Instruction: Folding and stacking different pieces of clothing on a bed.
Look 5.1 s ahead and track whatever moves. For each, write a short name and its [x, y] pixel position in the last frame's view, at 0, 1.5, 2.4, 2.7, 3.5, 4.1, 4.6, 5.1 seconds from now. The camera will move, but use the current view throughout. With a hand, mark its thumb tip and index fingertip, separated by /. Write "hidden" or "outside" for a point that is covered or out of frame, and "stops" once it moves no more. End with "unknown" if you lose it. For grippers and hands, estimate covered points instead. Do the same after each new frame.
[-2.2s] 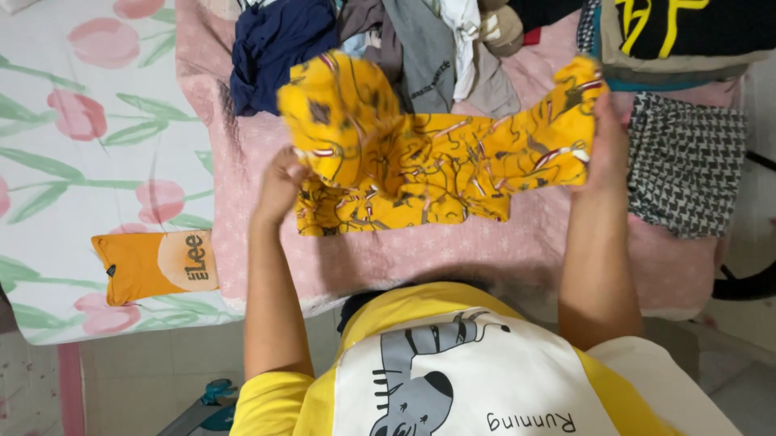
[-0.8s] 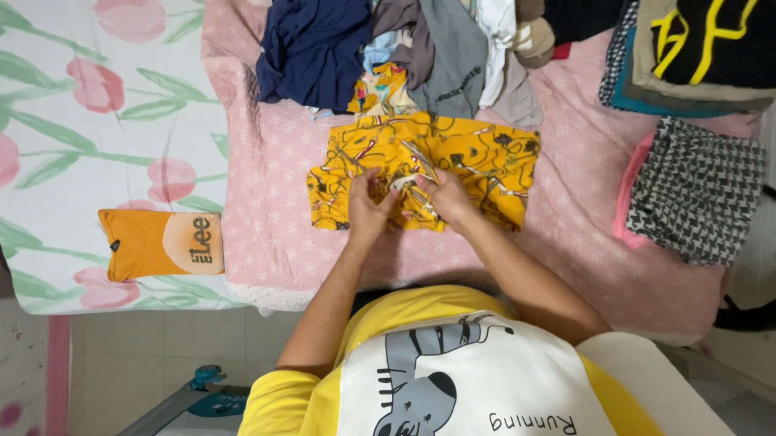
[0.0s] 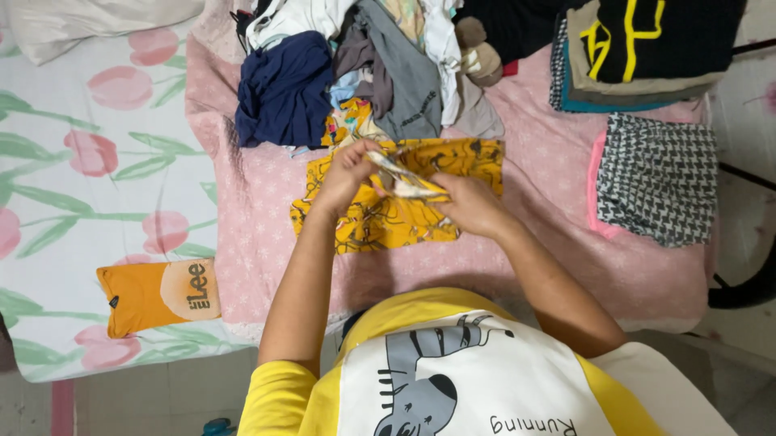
yellow patterned pants: [398, 194] [412, 163] [422, 163] [415, 178] [422, 182] [433, 179] [433, 128] [447, 170]
left hand: [381, 168]/[387, 160] [425, 209]/[407, 207] [319, 219]/[307, 216] [336, 216]/[324, 205] [283, 175]/[282, 174] [294, 212]/[287, 208] [214, 136]/[204, 113] [342, 245]/[345, 235]
right hand: [437, 209]/[427, 188] outside [567, 143]/[567, 136] [552, 157]/[548, 155] [570, 163]/[559, 160] [575, 146]/[567, 142] [688, 66]/[657, 61] [703, 128]/[671, 122]

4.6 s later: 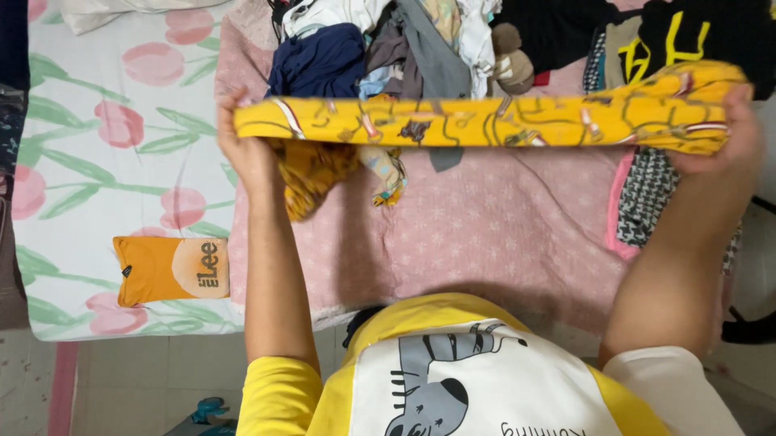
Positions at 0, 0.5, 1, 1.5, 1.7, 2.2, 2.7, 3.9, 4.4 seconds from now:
yellow patterned pants: [467, 124] [472, 170] [492, 181] [467, 196] [461, 202] [461, 205] [484, 186] [512, 173] [490, 175]
left hand: [251, 114]/[244, 90] [360, 236]/[364, 226] [409, 246]/[406, 218] [374, 190]/[370, 177] [387, 186]/[386, 173] [385, 179]/[374, 175] [459, 165]/[457, 165] [531, 141]/[518, 137] [474, 153]/[470, 138]
right hand: [738, 79]/[703, 73] [743, 147]/[709, 139] [775, 117]/[742, 103] [647, 175]/[641, 174] [626, 182]/[619, 183] [614, 201]/[626, 190] [598, 171]/[624, 145] [646, 162]/[656, 162] [599, 192]/[626, 199]

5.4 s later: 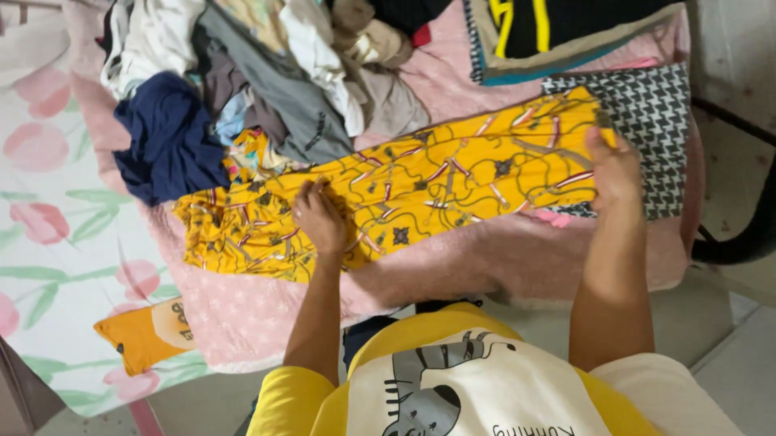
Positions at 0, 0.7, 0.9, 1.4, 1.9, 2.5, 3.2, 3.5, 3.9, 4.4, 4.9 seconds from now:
yellow patterned pants: [400, 194] [413, 186] [412, 186] [394, 195] [354, 206] [323, 198] [338, 196] [340, 193] [362, 206] [350, 175] [362, 199]
left hand: [328, 196]/[317, 182] [293, 165]/[289, 168] [296, 176]/[288, 173] [253, 195]/[242, 187] [201, 203]/[203, 206] [229, 231]/[256, 212] [259, 211]/[233, 209] [269, 220]/[255, 224] [247, 226]/[251, 217] [221, 213]/[219, 193] [295, 241]/[280, 226]
right hand: [589, 131]/[583, 130] [612, 131]/[609, 131] [621, 131]/[616, 129] [582, 130]/[541, 124] [496, 128]/[462, 116] [272, 221]/[275, 207] [421, 208]/[430, 184] [423, 196]/[428, 187] [466, 156]/[467, 144] [483, 134]/[492, 113] [457, 193]/[460, 185]

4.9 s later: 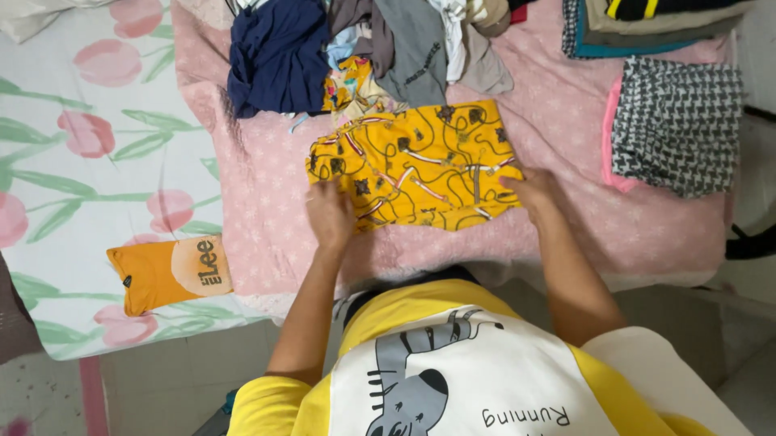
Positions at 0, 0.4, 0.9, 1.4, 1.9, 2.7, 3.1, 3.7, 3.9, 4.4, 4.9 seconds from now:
yellow patterned pants: [415, 167] [396, 171] [338, 174] [347, 182] [366, 126] [429, 183] [481, 194] [710, 128] [735, 101] [706, 110] [688, 112]
left hand: [346, 194]/[336, 175] [395, 203]/[384, 183] [296, 196]/[286, 184] [354, 203]/[336, 180] [286, 140]/[337, 123] [392, 190]/[385, 181] [455, 177]/[454, 160] [605, 137]/[605, 117] [609, 130]/[604, 109] [604, 137]/[594, 116] [607, 123]/[596, 113]
right hand: [501, 179]/[504, 173] [464, 168]/[460, 154] [339, 204]/[336, 182] [363, 167]/[366, 155] [413, 169]/[392, 161] [447, 200]/[464, 172] [481, 220]/[485, 198] [687, 176]/[713, 147] [738, 135]/[755, 101] [618, 124]/[647, 109] [676, 137]/[708, 120]

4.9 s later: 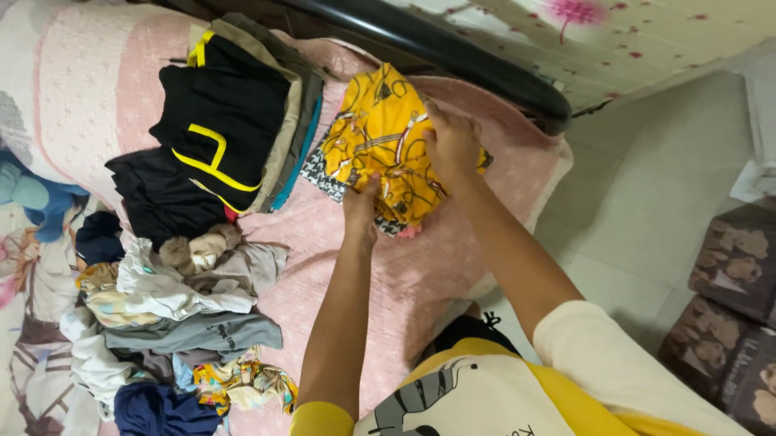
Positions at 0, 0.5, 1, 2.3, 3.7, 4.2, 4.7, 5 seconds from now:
yellow patterned pants: [388, 143] [389, 156] [388, 155] [370, 212] stops
gray shorts: [206, 333] [206, 333] [206, 333] [206, 333] outside outside outside outside
left hand: [376, 174]/[366, 169] [372, 199]/[325, 201] [407, 207]/[369, 176] [277, 354]/[230, 354] outside outside outside outside
right hand: [427, 129]/[428, 97] [412, 144]/[411, 115] [391, 181]/[393, 143] [313, 380]/[291, 341] outside outside outside [246, 412]/[253, 394]

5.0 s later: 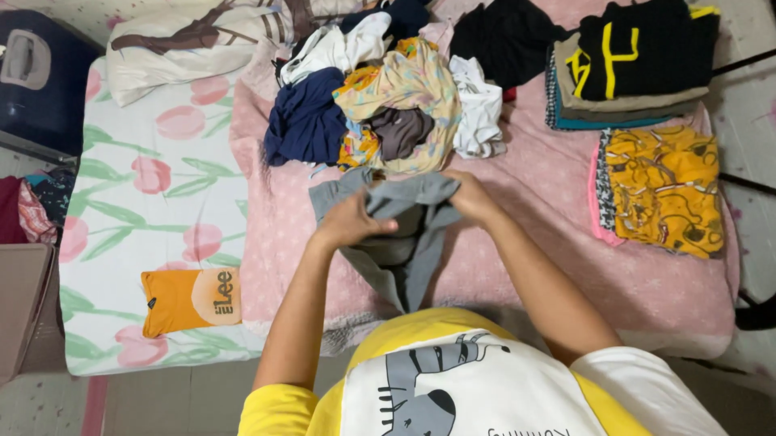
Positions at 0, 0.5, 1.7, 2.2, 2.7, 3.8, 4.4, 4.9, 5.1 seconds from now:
gray shorts: [398, 230] [401, 233] [422, 232] [420, 230] [429, 227] [457, 186] [444, 218] [448, 217] [438, 225]
left hand: [393, 212]/[376, 183] [368, 198]/[370, 192] [399, 218]/[402, 202] [396, 189]/[405, 186] [407, 228]/[402, 212] [378, 177]/[373, 166] [419, 204]/[407, 177] [417, 205]/[403, 182] [399, 189]/[400, 178]
right hand: [433, 189]/[432, 190] [434, 207]/[432, 196] [436, 188]/[424, 188] [438, 191]/[451, 168] [470, 138]/[466, 150] [502, 138]/[496, 121] [441, 177]/[433, 164] [453, 175]/[442, 164] [421, 195]/[427, 170]

